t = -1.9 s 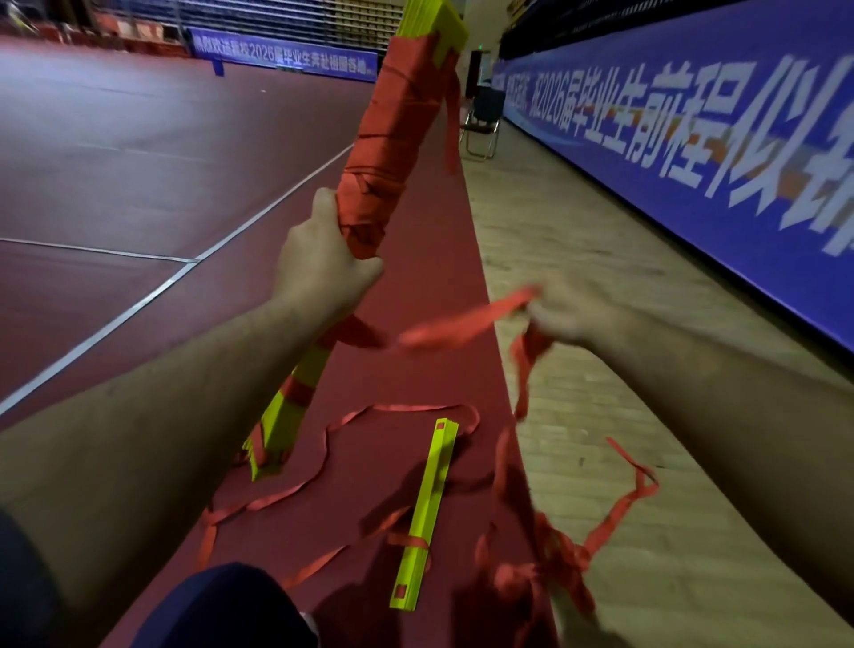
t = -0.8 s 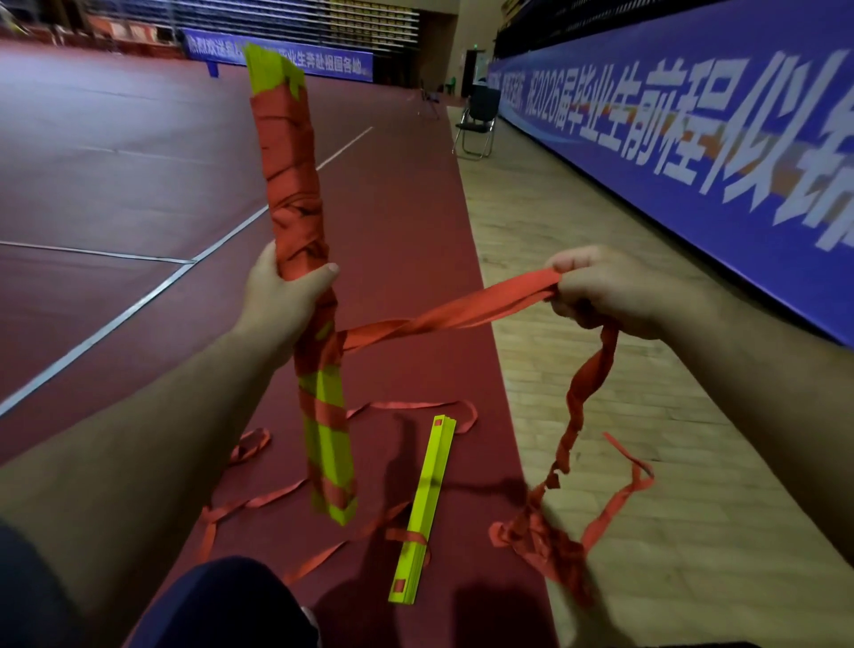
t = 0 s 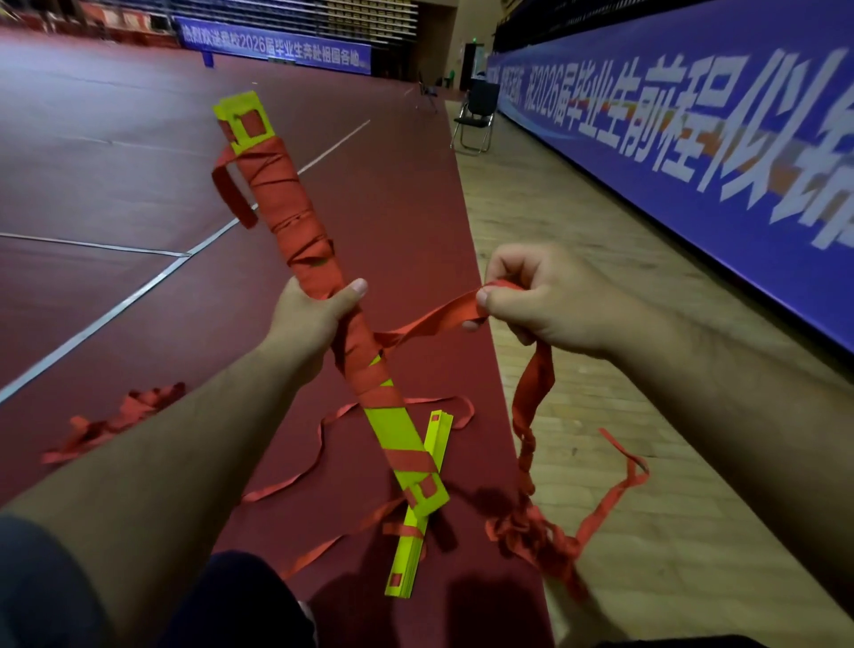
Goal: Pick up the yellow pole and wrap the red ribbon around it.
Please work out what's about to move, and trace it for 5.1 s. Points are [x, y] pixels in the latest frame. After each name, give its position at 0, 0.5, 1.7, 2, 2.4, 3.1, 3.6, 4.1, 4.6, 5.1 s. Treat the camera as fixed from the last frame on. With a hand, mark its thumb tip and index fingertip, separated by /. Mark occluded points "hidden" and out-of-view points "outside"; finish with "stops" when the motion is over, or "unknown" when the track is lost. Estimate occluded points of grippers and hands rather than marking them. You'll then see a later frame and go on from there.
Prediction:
yellow slat bundle wrapped in red ribbon: [334, 307] [356, 341] [414, 372] [421, 379] [432, 373] [434, 366] [431, 390] [447, 422] [463, 417] [454, 424]
long red ribbon: [467, 307] [455, 387] [475, 415] [471, 418] [484, 428] [469, 438] [466, 458] [473, 482] [489, 483] [478, 492]
left hand: [362, 287]/[343, 286] [371, 338]/[353, 324] [413, 357]/[407, 344] [431, 352]/[419, 345] [436, 355]/[422, 335] [440, 358]/[423, 338] [448, 363]/[450, 358] [456, 388]/[445, 383] [470, 391]/[477, 394] [459, 400]/[465, 401]
right hand: [480, 296]/[499, 301] [466, 404]/[485, 391] [484, 427]/[479, 423] [476, 426]/[472, 422] [475, 437]/[473, 430] [429, 457]/[469, 442] [437, 483]/[443, 470] [440, 506]/[452, 487] [458, 505]/[472, 490] [480, 497]/[472, 505]

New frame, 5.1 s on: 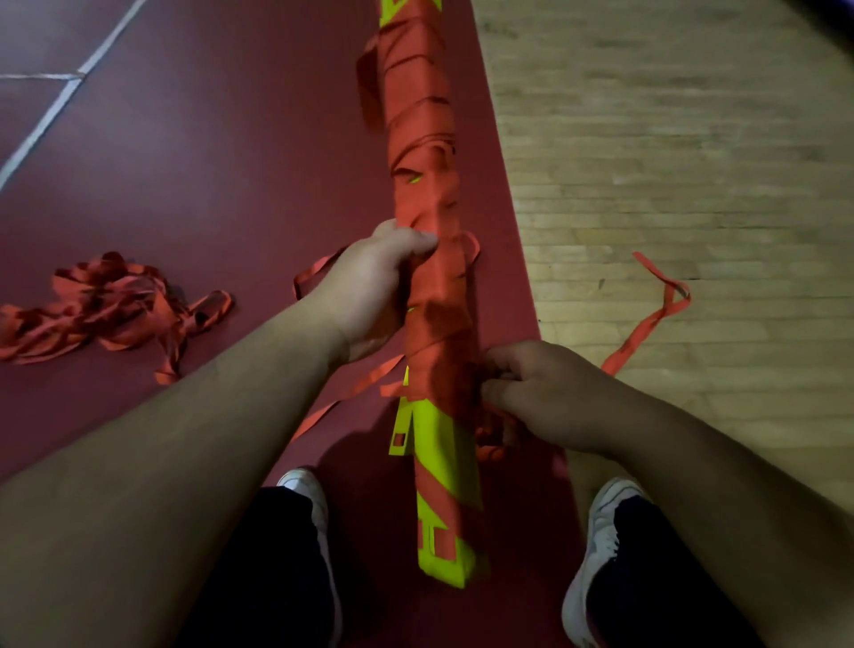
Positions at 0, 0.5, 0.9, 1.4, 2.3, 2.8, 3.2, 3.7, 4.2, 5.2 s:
yellow slat bundle wrapped in red ribbon: [435, 281] [415, 300] [422, 280] [423, 286] [412, 274] [404, 276] [400, 286] [404, 264] [407, 275] [358, 268]
long red ribbon: [478, 381] [447, 395] [471, 378] [474, 398] [457, 378] [458, 383] [444, 366] [450, 360] [438, 372] [439, 408]
left hand: [439, 239]/[451, 239] [443, 247]/[405, 223] [416, 223]/[408, 218] [434, 228]/[447, 231] [410, 204]/[389, 203] [423, 202]/[414, 218] [420, 207]/[424, 239] [404, 197]/[407, 201] [425, 195]/[427, 212] [342, 153]/[387, 181]
right hand: [481, 387]/[469, 399] [424, 416]/[461, 434] [415, 418]/[468, 393] [415, 438]/[431, 404] [410, 410]/[456, 384] [416, 425]/[439, 398] [401, 408]/[431, 393] [407, 411]/[411, 385] [400, 416]/[413, 408] [439, 403]/[437, 422]

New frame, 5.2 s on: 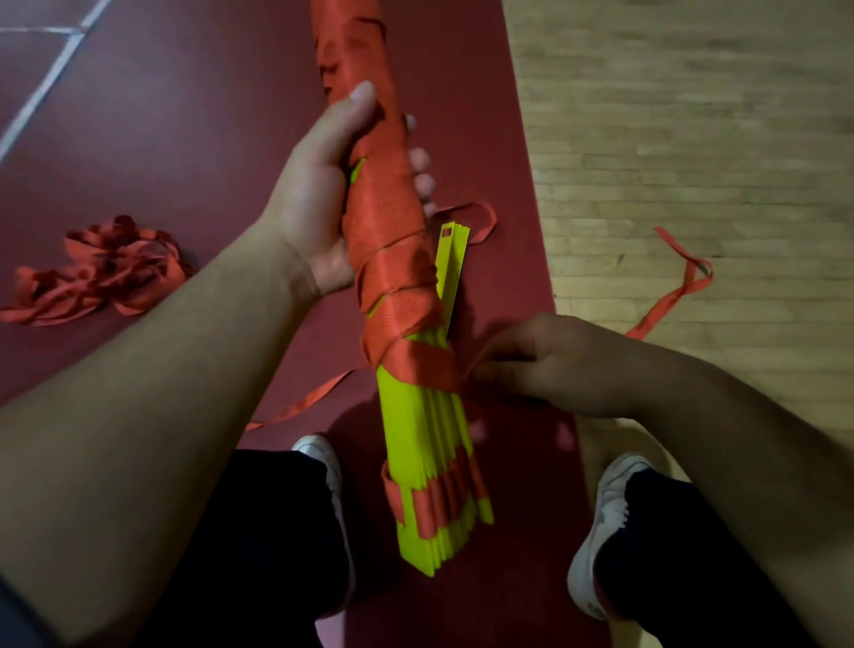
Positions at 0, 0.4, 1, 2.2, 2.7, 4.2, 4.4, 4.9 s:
long red ribbon: [467, 374] [482, 381] [478, 362] [484, 374] [490, 381] hidden hidden hidden
left hand: [374, 99]/[420, 133] [382, 106]/[424, 136] [415, 133]/[446, 160] [406, 131]/[434, 157] [404, 129]/[430, 153] unknown
right hand: [468, 369]/[465, 388] [496, 391]/[493, 381] [479, 353]/[482, 371] [480, 347]/[516, 367] [498, 391]/[473, 376] unknown

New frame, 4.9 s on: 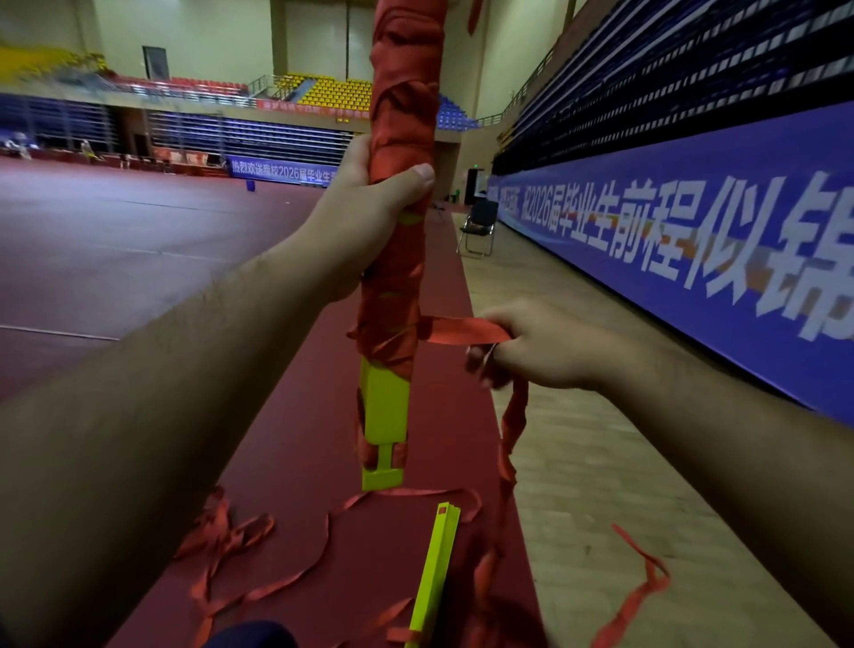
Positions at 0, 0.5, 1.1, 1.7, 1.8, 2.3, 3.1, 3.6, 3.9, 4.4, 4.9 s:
yellow slat bundle wrapped in red ribbon: [398, 214] [383, 219] [366, 228] [366, 213] [376, 216] [394, 240] [451, 282] [427, 299] [429, 323] [418, 413] [419, 465]
long red ribbon: [478, 330] [462, 333] [459, 363] [464, 351] [474, 345] [455, 392] [489, 422] [473, 441] [484, 454] [467, 516] [459, 540]
left hand: [426, 170]/[411, 150] [411, 177]/[396, 159] [392, 185]/[369, 175] [374, 170]/[359, 160] [386, 196]/[371, 164] [436, 212]/[372, 194] [472, 252]/[463, 253] [463, 250]/[443, 268] [450, 287]/[444, 282] [408, 380]/[436, 392] [427, 440]/[431, 455]
right hand: [494, 352]/[476, 362] [473, 332]/[470, 347] [474, 372]/[504, 371] [469, 369]/[482, 397] [479, 362]/[473, 373] [390, 434]/[462, 399] [435, 446]/[461, 418] [423, 487]/[455, 448] [439, 495]/[437, 462] [423, 551]/[450, 536] [457, 514]/[468, 557]

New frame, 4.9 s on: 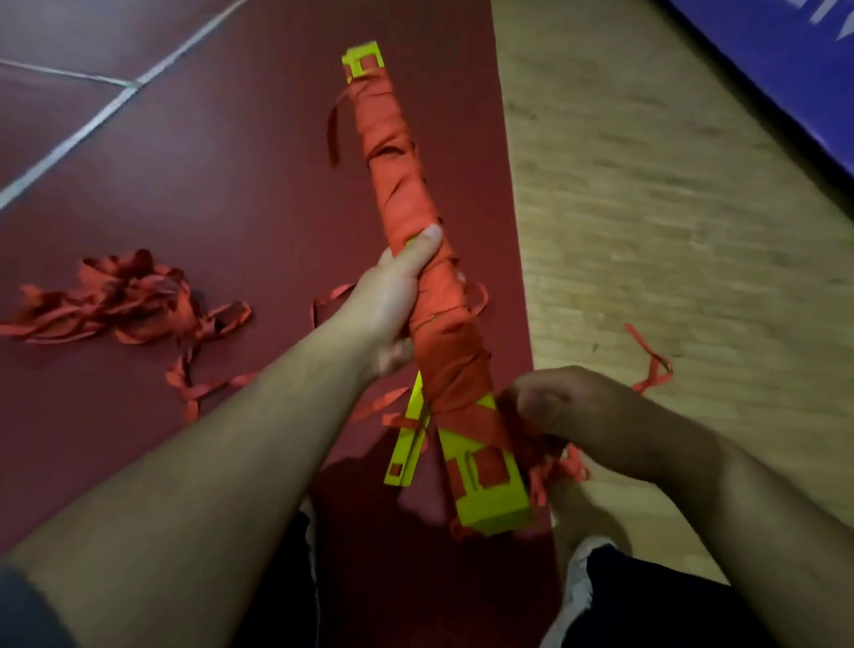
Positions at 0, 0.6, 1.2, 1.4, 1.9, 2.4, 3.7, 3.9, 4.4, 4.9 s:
yellow slat bundle wrapped in red ribbon: [430, 274] [467, 297] [464, 298] [459, 301] [453, 298] [452, 302] [449, 360] [452, 357] [454, 356] [469, 366]
long red ribbon: [504, 421] [491, 417] [499, 399] [495, 411] [496, 403] [500, 383] [541, 327] [548, 337] [553, 311] [583, 296]
left hand: [446, 233]/[449, 257] [471, 277]/[491, 309] [463, 275]/[480, 286] [477, 278]/[494, 307] [464, 287]/[478, 294] [466, 279]/[456, 285] [458, 371]/[480, 314] [482, 368]/[486, 307] [490, 326]/[484, 310] [511, 313]/[486, 331]
right hand: [515, 395]/[509, 431] [439, 450]/[445, 430] [484, 449]/[467, 420] [481, 458]/[458, 435] [484, 463]/[463, 412] [505, 407]/[470, 404] [556, 338]/[538, 336] [534, 358]/[542, 348] [550, 325]/[556, 333] [589, 297]/[586, 317]

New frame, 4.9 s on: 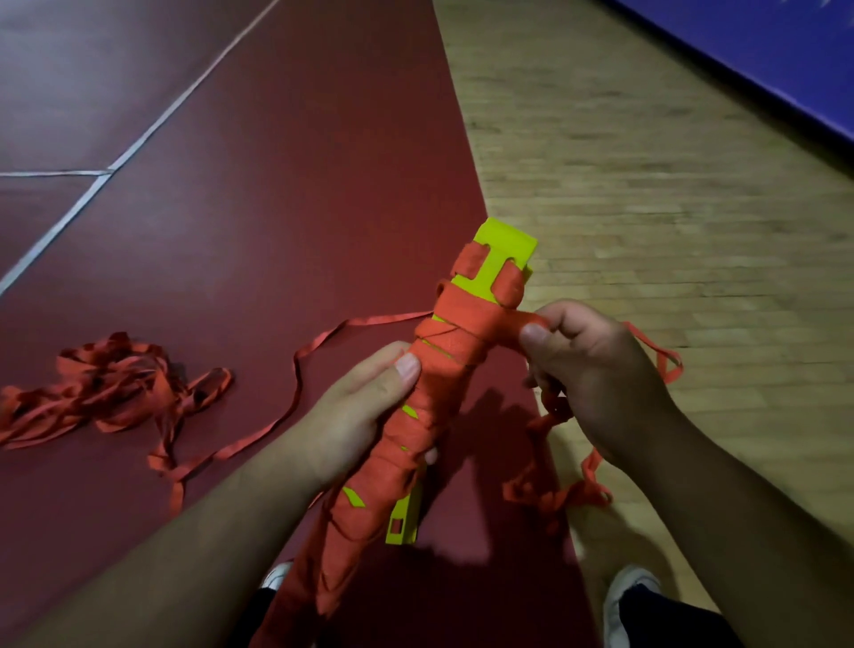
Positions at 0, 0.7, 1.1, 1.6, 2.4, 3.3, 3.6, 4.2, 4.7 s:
yellow slat bundle wrapped in red ribbon: [407, 428] [421, 455] [415, 427] [402, 443] [358, 407] [313, 420] [310, 416] [305, 395] outside
long red ribbon: [518, 327] [509, 383] [502, 362] [508, 363] [474, 347] [452, 408] [461, 367] [464, 387] hidden
left hand: [434, 363]/[431, 377] [422, 356]/[477, 419] [463, 415]/[437, 377] [456, 394]/[438, 338] [389, 320]/[405, 319] [338, 284]/[353, 310] [321, 277]/[346, 295] [303, 249]/[333, 268] unknown
right hand: [525, 328]/[525, 351] [488, 375]/[485, 337] [500, 355]/[488, 325] [517, 378]/[518, 362] [499, 360]/[485, 360] [474, 424]/[471, 456] [486, 379]/[486, 373] [490, 431]/[486, 433] unknown

